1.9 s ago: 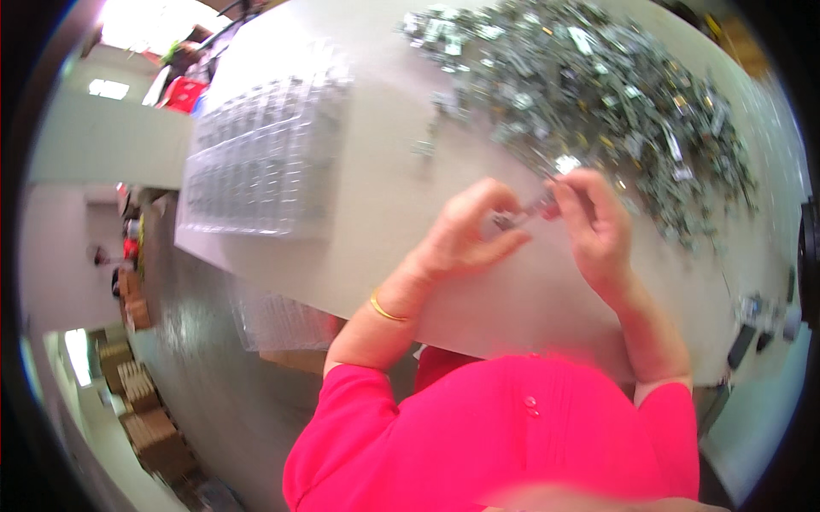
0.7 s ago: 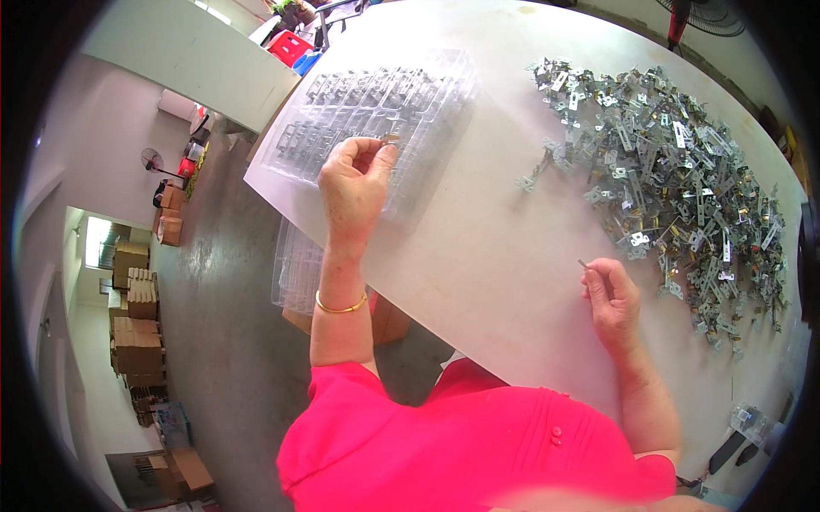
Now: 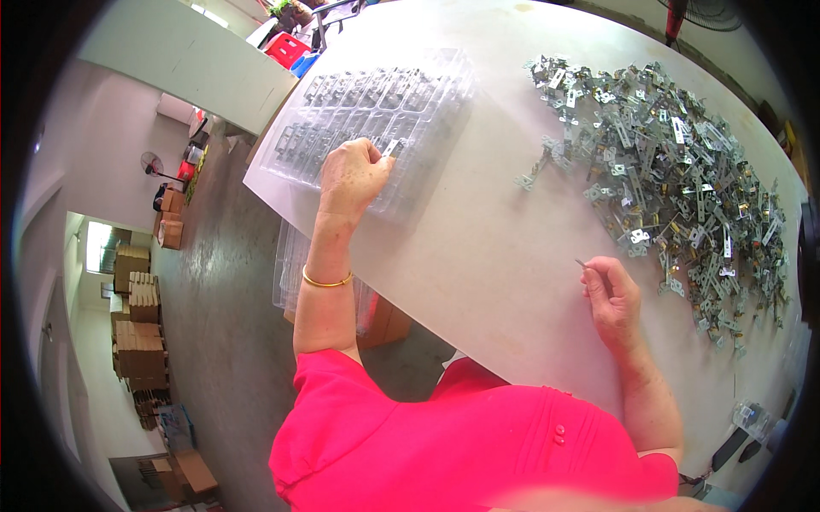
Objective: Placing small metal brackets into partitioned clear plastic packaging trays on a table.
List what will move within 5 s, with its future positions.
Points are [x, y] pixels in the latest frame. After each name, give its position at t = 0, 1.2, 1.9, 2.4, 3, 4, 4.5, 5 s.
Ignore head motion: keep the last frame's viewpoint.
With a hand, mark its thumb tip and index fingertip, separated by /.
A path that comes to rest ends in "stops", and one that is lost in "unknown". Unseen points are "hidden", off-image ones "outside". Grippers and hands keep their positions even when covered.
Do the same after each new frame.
small metal bracket: [533, 173] [537, 161] [568, 237] [576, 254] [592, 239] [585, 245] [583, 268] [576, 234]
thin metal pin tool: [580, 264] [571, 262] [602, 244] [601, 242] [625, 237] [591, 247] stops
left hand: [388, 160]/[376, 165] [526, 175]/[526, 159] [524, 205]/[535, 214] [550, 225]/[556, 219] [581, 234]/[586, 230] [571, 245]/[579, 233] [577, 268]/[574, 256] [565, 221]/[565, 222]
right hand: [587, 272]/[587, 270] [578, 274]/[581, 270] [608, 258]/[601, 249] [608, 253]/[599, 251] [626, 254]/[619, 243] [596, 264]/[598, 249] [591, 268]/[594, 262] [592, 263]/[590, 264]

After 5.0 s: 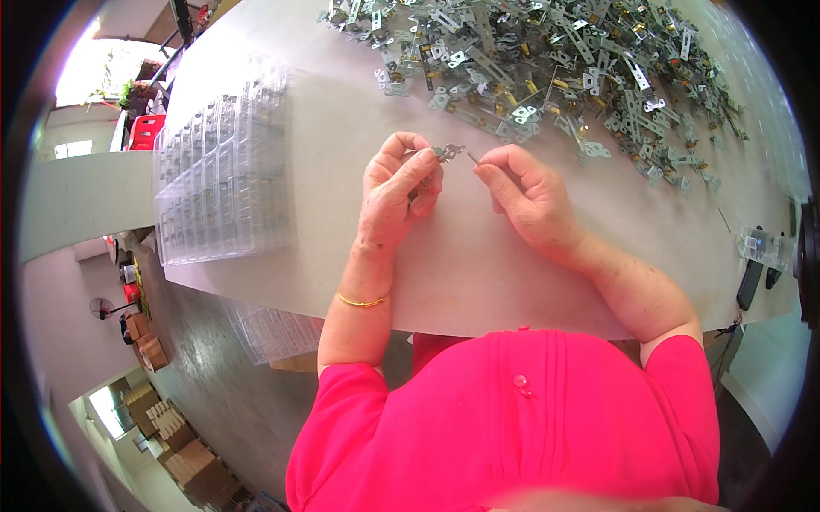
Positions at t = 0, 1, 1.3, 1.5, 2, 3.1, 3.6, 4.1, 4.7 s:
small metal bracket: [441, 155] [472, 183] [476, 206] [461, 182] [440, 179] [451, 159] [451, 162] [462, 176] [446, 157]
thin metal pin tool: [473, 159] [471, 161] [490, 157] [479, 181] [487, 161] [470, 165] [471, 166] [470, 176] [477, 160]
left hand: [426, 148]/[429, 148] [460, 177]/[451, 172] [474, 205]/[467, 194] [451, 172]/[445, 172] [411, 146]/[447, 158] [441, 159]/[454, 174] [447, 164]/[453, 180] [468, 184]/[463, 188] [432, 156]/[447, 175]
right hand: [481, 174]/[482, 175] [491, 172]/[477, 171] [493, 173]/[486, 173] [493, 188]/[494, 178] [498, 180]/[494, 170] [484, 181]/[480, 180] [485, 179]/[485, 168] [483, 184]/[484, 177] [484, 173]/[485, 183]

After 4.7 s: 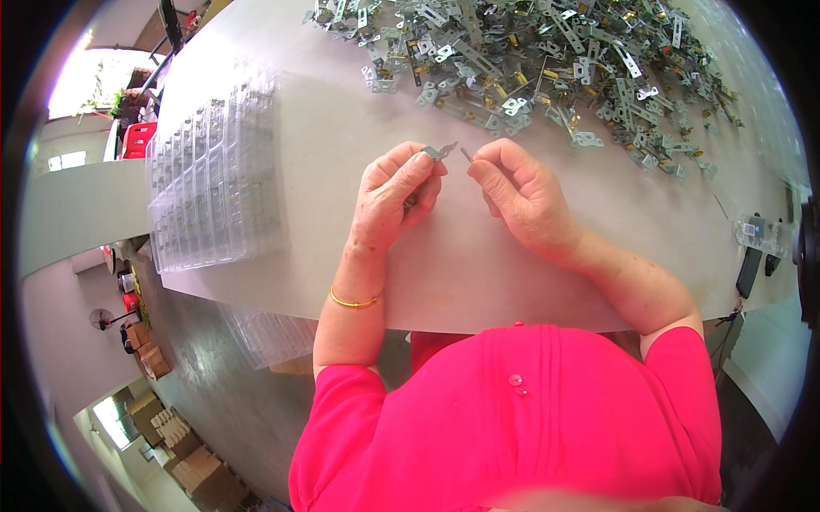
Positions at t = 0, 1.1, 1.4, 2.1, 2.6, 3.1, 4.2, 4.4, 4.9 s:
small metal bracket: [436, 154] [465, 181] [481, 211] [453, 176] [470, 171] [449, 148] [473, 174] [485, 186] [491, 166]
thin metal pin tool: [466, 155] [457, 160] [464, 159] [467, 156] [483, 126] [460, 157] [491, 123] [490, 137] [510, 115]
left hand: [421, 153]/[437, 172] [456, 182]/[459, 189] [476, 216]/[476, 215] [461, 181]/[455, 169] [459, 196]/[479, 166] [450, 178]/[443, 127] [465, 215]/[473, 160] [474, 222]/[486, 171] [487, 192]/[475, 167]
right hand: [474, 168]/[476, 178] [481, 164]/[470, 171] [474, 174]/[472, 177] [477, 167]/[478, 164] [495, 139]/[492, 141] [483, 167]/[481, 160] [513, 130]/[506, 122] [504, 149]/[496, 141] [518, 128]/[514, 120]

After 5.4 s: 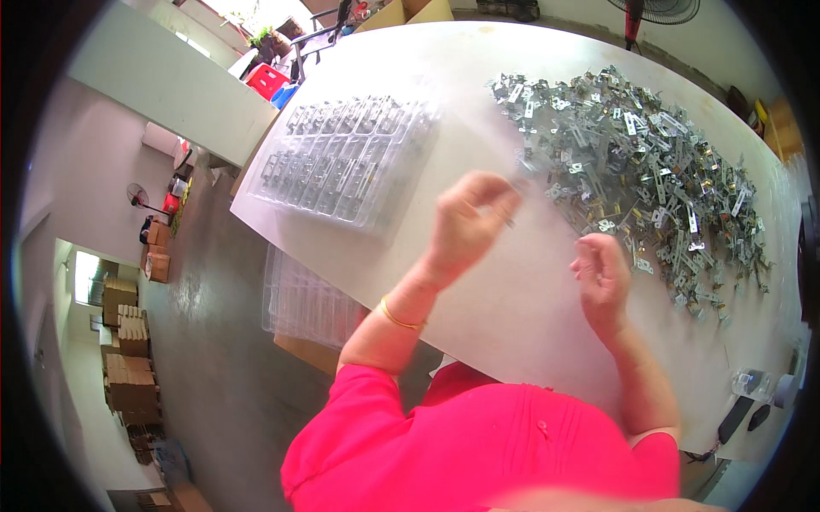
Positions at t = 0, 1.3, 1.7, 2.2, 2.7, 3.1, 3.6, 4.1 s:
small metal bracket: [504, 211] [373, 95] hidden hidden hidden hidden hidden hidden
thin metal pin tool: [578, 241] [547, 255] [546, 255] [552, 254] stops
left hand: [514, 200]/[509, 190] [398, 107]/[386, 106] [408, 109]/[396, 109] [514, 489]/outside outside [501, 483]/[484, 510] [362, 117]/[371, 112] [367, 116]/[375, 116]
right hand: [585, 246]/[586, 240] [559, 264]/[561, 260] stops

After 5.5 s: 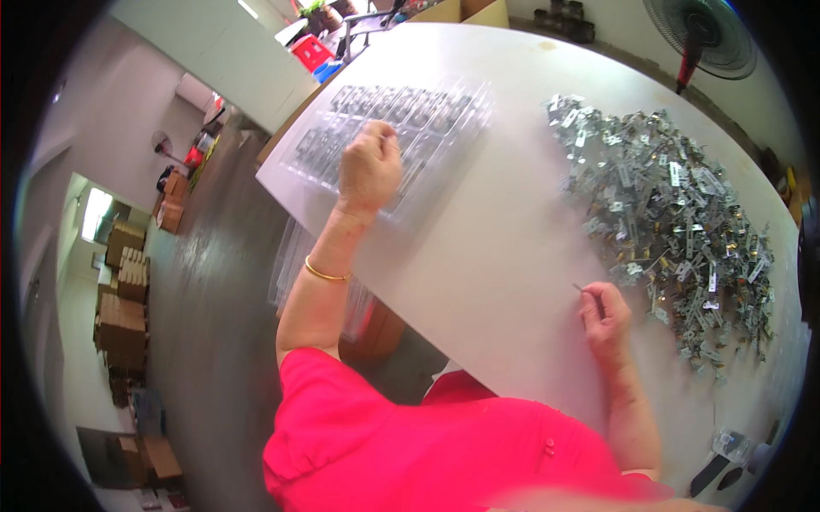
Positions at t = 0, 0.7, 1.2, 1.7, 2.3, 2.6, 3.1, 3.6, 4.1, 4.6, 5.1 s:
thin metal pin tool: [578, 287] [596, 278] [598, 278] [592, 275] [592, 278] [579, 280] [574, 287] stops
clear partitioned plastic tray: [352, 301] [352, 301] [318, 275] [291, 294] [239, 263] [278, 177] [396, 115] [412, 126] [414, 127] [415, 129] [381, 134]
left hand: [390, 135]/[388, 132] [324, 281]/[321, 281] [342, 290]/[336, 285] [298, 305]/[297, 304] [253, 276]/[252, 278] [281, 194]/[282, 194] [363, 134]/[361, 134] [363, 145]/[359, 143] [368, 146]/[363, 145] [372, 146]/[361, 147] [274, 157]/[272, 164]
right hand: [585, 296]/[587, 294] [599, 287]/[598, 284] [600, 288]/[599, 285] [596, 285]/[595, 282] [599, 285]/[597, 284] [586, 289]/[588, 286] [583, 296]/[586, 292] stops

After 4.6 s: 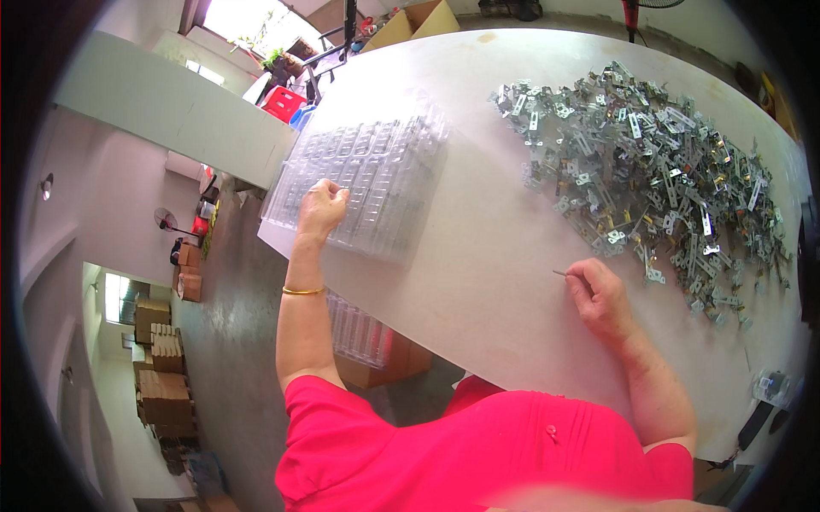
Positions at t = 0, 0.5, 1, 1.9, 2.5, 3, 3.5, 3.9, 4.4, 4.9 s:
clear partitioned plastic tray: [355, 177] [338, 185] [345, 186] [349, 181] [359, 174] stops
left hand: [344, 190]/[336, 193] [264, 221]/[265, 227] [269, 229]/[282, 230] [264, 211]/[280, 216] [242, 230]/[256, 233] [411, 190]/[410, 178] [496, 94]/[479, 88] [511, 107]/[492, 100] [521, 133]/[514, 132] [510, 143]/[487, 113]

